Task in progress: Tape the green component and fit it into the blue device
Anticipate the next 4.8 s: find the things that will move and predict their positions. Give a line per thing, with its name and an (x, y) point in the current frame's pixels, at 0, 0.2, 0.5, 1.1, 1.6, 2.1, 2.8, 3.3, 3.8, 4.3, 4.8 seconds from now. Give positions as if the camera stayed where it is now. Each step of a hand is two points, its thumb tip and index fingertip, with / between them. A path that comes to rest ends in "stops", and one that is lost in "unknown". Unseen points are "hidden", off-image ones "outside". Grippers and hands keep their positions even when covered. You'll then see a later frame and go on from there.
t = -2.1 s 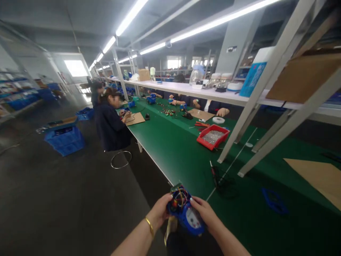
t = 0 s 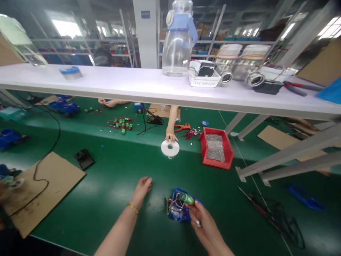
green cylindrical component: (188, 199) (186, 202) (185, 200) (183, 197) (179, 205) (182, 207) (182, 202) (185, 212) (177, 207) (176, 204) (182, 202)
white tape roll: (170, 148) (170, 148) (169, 147) (154, 180) (160, 218) (166, 232) (166, 236) (162, 234) (162, 235) (163, 238) (169, 239)
left hand: (150, 178)/(148, 178) (162, 162)/(158, 156) (166, 151)/(171, 146) (155, 181)/(152, 183) (166, 221)/(158, 223) (171, 228)/(162, 234) (171, 233)/(162, 238) (166, 224)/(159, 234) (168, 224)/(160, 233) (169, 225)/(162, 234) (166, 218)/(166, 233)

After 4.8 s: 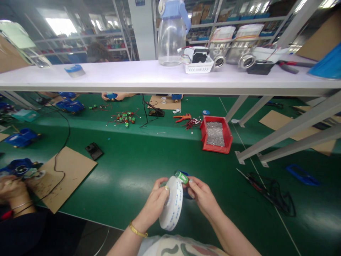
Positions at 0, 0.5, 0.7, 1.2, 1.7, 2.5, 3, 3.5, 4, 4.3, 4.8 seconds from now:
green cylindrical component: (182, 178) (183, 179) (186, 174) (186, 174) (186, 174) (189, 173) (186, 172) (192, 172) (196, 170) (179, 166) (191, 157)
white tape roll: (171, 203) (178, 211) (178, 205) (178, 201) (181, 205) (184, 204) (181, 203) (169, 200) (150, 182) stops
left hand: (168, 190)/(169, 201) (174, 202)/(176, 182) (171, 198)/(179, 175) (172, 201)/(177, 177) (174, 201)/(179, 176) (179, 201)/(181, 181) (176, 199)/(182, 179) (166, 195)/(178, 178) (145, 182)/(146, 166) (155, 200)/(153, 180) (175, 191)/(170, 191)
right hand: (189, 180)/(184, 180) (190, 180)/(184, 180) (192, 178)/(187, 174) (188, 181)/(185, 175) (189, 181)/(188, 174) (192, 180)/(190, 173) (190, 179)/(186, 172) (196, 173)/(189, 176) (200, 177)/(195, 172) (182, 174)/(179, 167) (192, 164)/(192, 159)

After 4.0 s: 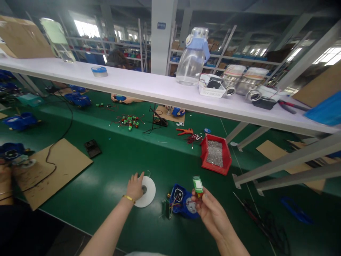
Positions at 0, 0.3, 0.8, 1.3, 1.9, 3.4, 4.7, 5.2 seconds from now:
blue plastic device with wires: (184, 203) (184, 203) (183, 204) (186, 202) (171, 197) (177, 188) (190, 167) (193, 162)
green cylindrical component: (198, 186) (184, 179) (195, 171) (194, 186) (177, 205) hidden (177, 197) (177, 197)
left hand: (140, 190)/(143, 173) (148, 212)/(149, 190) (170, 206)/(164, 205) (174, 194)/(172, 193) (182, 184)/(175, 187) (177, 186)/(172, 192) (178, 207)/(175, 198) (179, 206)/(176, 196)
right hand: (201, 194)/(196, 187) (187, 187)/(183, 180) (196, 179)/(195, 173) (202, 189)/(197, 184) (179, 205)/(183, 204) (177, 215)/(174, 211) (189, 209)/(192, 194) (188, 210)/(184, 196)

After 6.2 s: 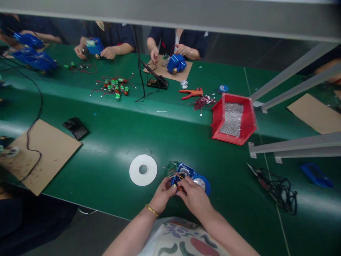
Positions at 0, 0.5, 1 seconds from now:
right hand: (181, 190)/(177, 186) (181, 190)/(178, 187) (199, 176)/(196, 166)

